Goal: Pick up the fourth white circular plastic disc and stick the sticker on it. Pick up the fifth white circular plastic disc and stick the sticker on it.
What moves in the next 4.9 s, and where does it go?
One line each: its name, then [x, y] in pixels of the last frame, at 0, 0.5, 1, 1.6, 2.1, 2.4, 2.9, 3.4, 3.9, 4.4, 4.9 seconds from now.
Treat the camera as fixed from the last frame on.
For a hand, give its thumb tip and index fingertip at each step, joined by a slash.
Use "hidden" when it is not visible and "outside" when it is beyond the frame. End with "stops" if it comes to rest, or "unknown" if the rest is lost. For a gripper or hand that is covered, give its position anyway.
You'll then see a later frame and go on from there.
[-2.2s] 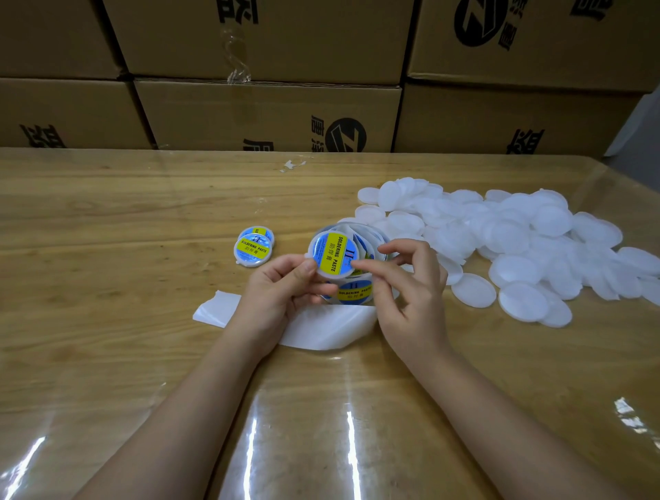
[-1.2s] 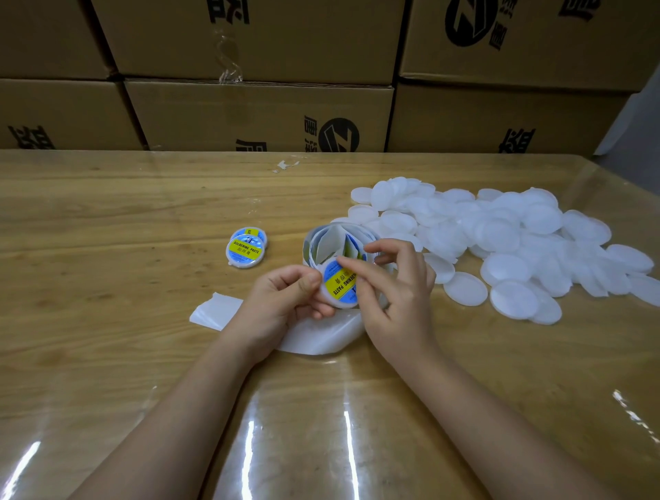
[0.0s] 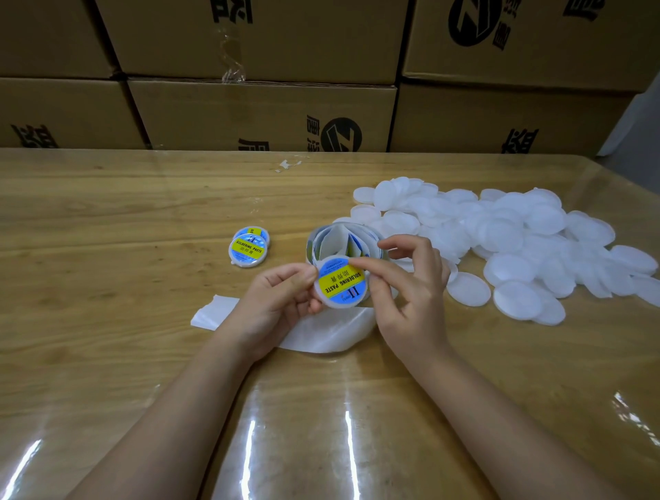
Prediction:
white plastic disc with blue-yellow label: [341, 281] [336, 275] [333, 260] [345, 280] [340, 273] [335, 264] [342, 278] [339, 273] [242, 244] [236, 255] [243, 248]
left hand: [326, 274]/[326, 286] [318, 268]/[323, 277] [305, 265]/[319, 274] [335, 284]/[331, 288] [320, 272]/[320, 277] [313, 267]/[321, 273] [327, 284]/[323, 283] [322, 273]/[329, 283] [236, 249]/[221, 231] [236, 264]/[219, 241] [260, 275]/[265, 264]
right hand: [376, 269]/[350, 257] [378, 271]/[352, 258] [361, 282]/[334, 273] [368, 273]/[343, 258] [376, 270]/[352, 255] [356, 279]/[331, 271] [363, 263]/[350, 252] [354, 269]/[348, 248] [439, 249]/[430, 232] [427, 263]/[424, 241] [432, 269]/[431, 240]

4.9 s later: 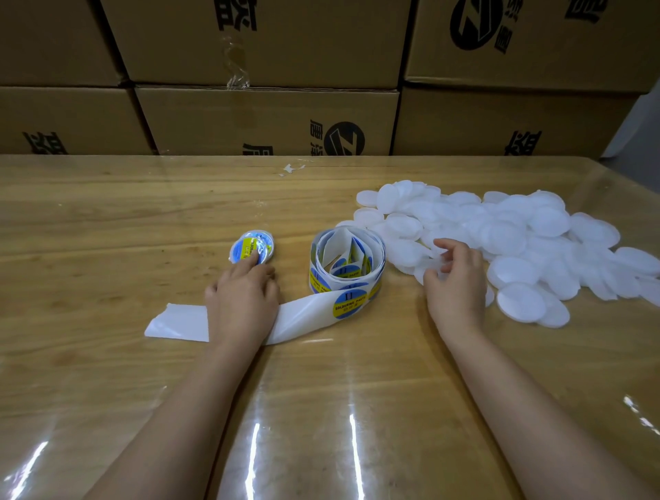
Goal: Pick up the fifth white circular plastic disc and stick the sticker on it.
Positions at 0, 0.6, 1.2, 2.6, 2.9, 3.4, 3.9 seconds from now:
white plastic disc: [406, 254] [397, 244] [347, 278] [322, 266] [327, 267] [309, 258] [307, 245]
roll of stickers on white backing strip: [348, 268] [348, 270] [352, 269] [365, 270] [368, 272] [366, 266] [364, 295]
round blue-yellow sticker: [351, 302] [351, 302] [346, 312] [318, 321] [309, 330] [330, 317] [360, 254]
left hand: [265, 278]/[269, 267] [353, 285]/[342, 251] [346, 286]/[333, 293] [328, 262]/[327, 272] [327, 269]/[323, 285] [306, 257]/[314, 270] [300, 259]/[306, 270]
right hand: [435, 272]/[434, 243] [417, 250]/[413, 239] [385, 284]/[367, 257] [332, 304]/[323, 294] [327, 306]/[311, 299] [341, 289]/[334, 290] [382, 260]/[382, 254]

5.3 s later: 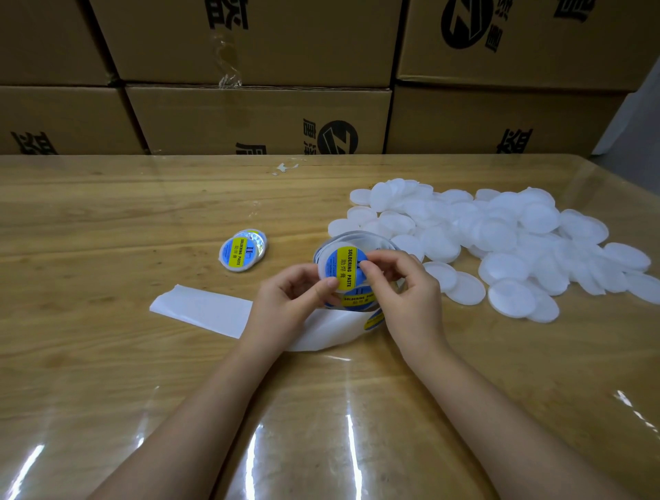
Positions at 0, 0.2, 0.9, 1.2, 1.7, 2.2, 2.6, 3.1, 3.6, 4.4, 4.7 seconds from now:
white plastic disc: [342, 268] [343, 268] [346, 271] [346, 271] [327, 261] [328, 264] [341, 283] [334, 273] [327, 266] [326, 273] [317, 256]
round blue-yellow sticker: [346, 269] [346, 269] [351, 274] [350, 274] [327, 260] [328, 263] [341, 283] [334, 270] [327, 265] [326, 272] [317, 255]
left hand: [334, 282]/[338, 277] [336, 282]/[338, 277] [344, 285]/[341, 285] [345, 285]/[341, 285] [313, 265]/[329, 273] [321, 261]/[326, 277] [330, 274]/[332, 290] [319, 268]/[328, 286] [309, 263]/[321, 277] [301, 254]/[314, 280] [292, 256]/[312, 268]
right hand: [362, 263]/[365, 257] [361, 263]/[364, 258] [358, 267]/[365, 264] [357, 267]/[366, 261] [366, 261]/[350, 259] [343, 276]/[323, 276] [360, 262]/[336, 257] [341, 277]/[320, 265] [374, 259]/[349, 255] [370, 260]/[348, 249] [354, 270]/[333, 264]

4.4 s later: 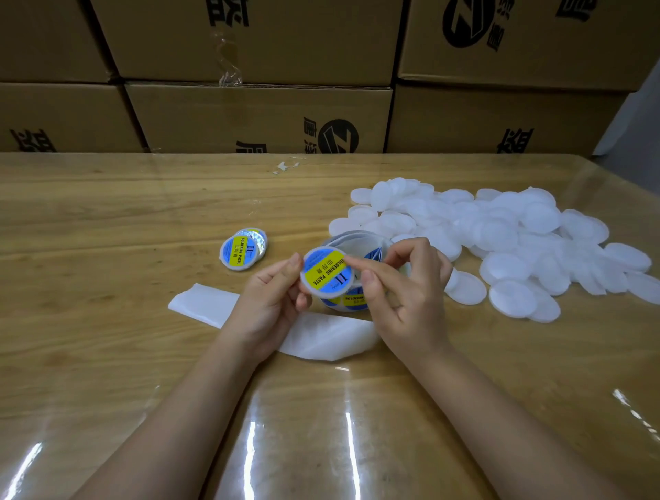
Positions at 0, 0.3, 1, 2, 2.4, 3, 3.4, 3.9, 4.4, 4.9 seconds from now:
white plastic disc with blue-yellow label: [238, 250] [238, 250] [238, 250] [238, 250] [238, 250] [238, 250] [238, 250] [238, 250] [219, 255] [207, 269]
white plastic disc: [328, 272] [318, 255] [335, 280] [320, 271] [341, 283] [336, 280] [338, 284] [259, 241] [247, 260] [251, 250]
round blue-yellow sticker: [328, 271] [318, 254] [335, 280] [320, 271] [341, 283] [336, 280] [338, 284] [259, 241] [247, 260] [251, 249]
left hand: [302, 254]/[316, 279] [294, 255]/[314, 267] [316, 264]/[330, 289] [293, 252]/[308, 274] [341, 290]/[336, 281] [323, 268]/[322, 290] [336, 280]/[334, 280] [251, 249]/[244, 246] [247, 268]/[229, 268] [249, 281]/[250, 279]
right hand: [371, 259]/[349, 248] [356, 270]/[335, 264] [356, 264]/[339, 252] [363, 263]/[343, 255] [351, 266]/[348, 251] [352, 266]/[343, 255] [332, 281]/[349, 268] [387, 256]/[371, 256] [399, 254]/[383, 252] [422, 247]/[408, 246]

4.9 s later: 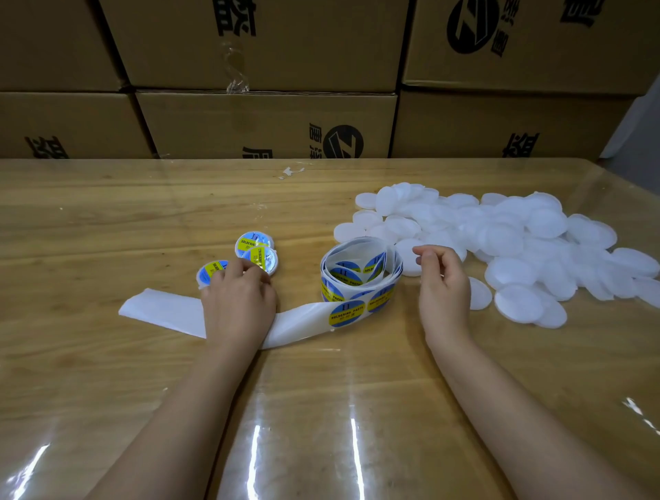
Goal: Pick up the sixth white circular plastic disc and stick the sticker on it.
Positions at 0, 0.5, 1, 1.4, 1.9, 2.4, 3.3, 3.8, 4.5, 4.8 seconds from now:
white plastic disc: [448, 282] [448, 282] hidden hidden hidden [445, 246] [311, 273] [324, 258] [337, 264] [344, 269]
roll of stickers on white backing strip: [360, 276] [360, 276] [361, 278] [360, 278] [362, 278] [377, 275] [368, 274] [374, 272] stops
round blue-yellow sticker: [346, 312] [346, 312] [363, 320] [337, 308] [334, 307] [334, 305] [331, 311] [341, 307] [335, 325] [324, 334]
left hand: [255, 285]/[256, 283] [293, 256]/[303, 263] [360, 310]/[365, 303] [328, 297]/[342, 287] [352, 304]/[340, 295] [346, 304]/[341, 257] [312, 267]/[304, 266] [320, 267]/[313, 284] [328, 273]/[329, 289] [335, 277]/[324, 300]
right hand: [427, 252]/[412, 251] [442, 271]/[441, 242] [411, 271]/[404, 262] [406, 274]/[404, 264] [404, 271]/[401, 251] [422, 249]/[442, 223] [358, 294]/[364, 278] [358, 292]/[358, 293] [344, 305]/[341, 305] [336, 308]/[332, 311]

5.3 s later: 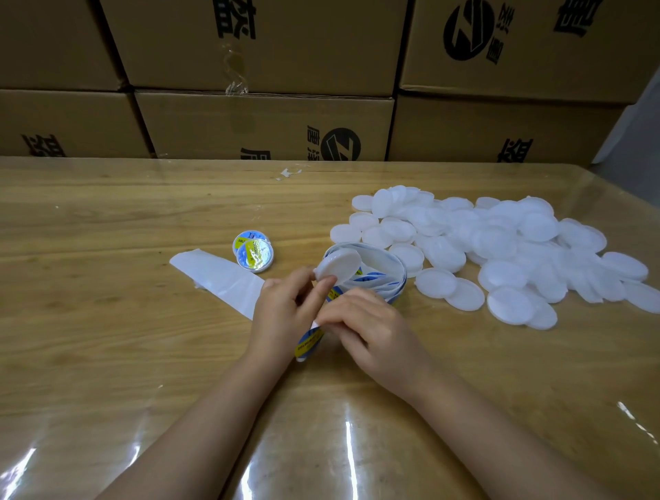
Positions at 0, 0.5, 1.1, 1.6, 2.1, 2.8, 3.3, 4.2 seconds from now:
white plastic disc: [337, 266] [337, 268] [323, 259] [307, 258] [349, 276] stops
roll of stickers on white backing strip: [365, 276] [365, 278] [365, 275] [366, 293] stops
round blue-yellow sticker: [309, 342] [307, 346] [329, 321] [365, 264] [363, 269] [357, 278] [356, 279] [350, 279]
left hand: [331, 277]/[316, 295] [334, 276]/[320, 293] [317, 269]/[318, 287] [300, 258]/[307, 268] [340, 285]/[351, 276] [342, 287]/[354, 279] [343, 288]/[352, 280] [336, 285]/[348, 280]
right hand: [326, 313]/[320, 316] [315, 323]/[307, 320] [340, 292]/[335, 292] [390, 264]/[386, 259] [385, 264]/[383, 260] [375, 269]/[375, 265] [373, 271]/[375, 270] [376, 264]/[389, 253]

